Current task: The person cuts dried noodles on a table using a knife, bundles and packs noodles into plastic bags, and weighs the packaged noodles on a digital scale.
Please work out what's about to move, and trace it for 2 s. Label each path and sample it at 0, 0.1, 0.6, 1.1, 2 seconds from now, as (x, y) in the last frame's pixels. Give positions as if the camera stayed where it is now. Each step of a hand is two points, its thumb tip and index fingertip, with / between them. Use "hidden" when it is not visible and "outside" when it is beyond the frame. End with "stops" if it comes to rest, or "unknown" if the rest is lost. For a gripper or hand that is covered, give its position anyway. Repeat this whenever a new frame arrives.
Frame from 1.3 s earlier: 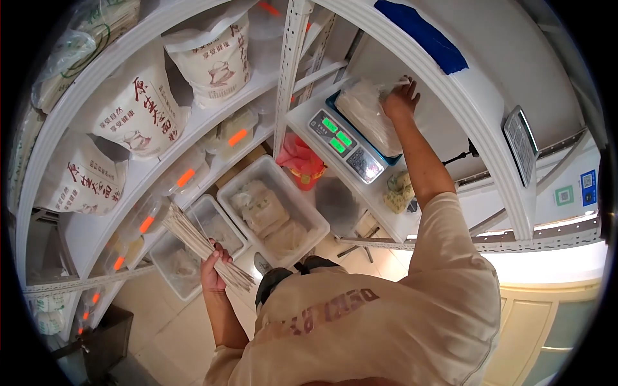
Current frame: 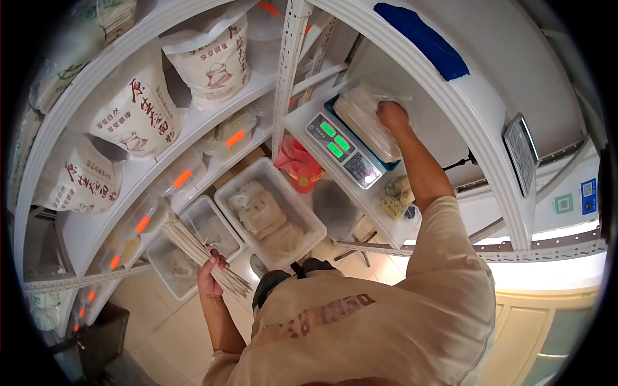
left hand: (214, 259)/(210, 247) (214, 259)/(211, 247) (215, 260)/(211, 248) (215, 259)/(212, 247) (221, 248)/(218, 235)
right hand: (379, 110)/(380, 107) (380, 111)/(381, 107) (382, 108)/(383, 97) (385, 108)/(389, 106) (385, 121)/(390, 123)

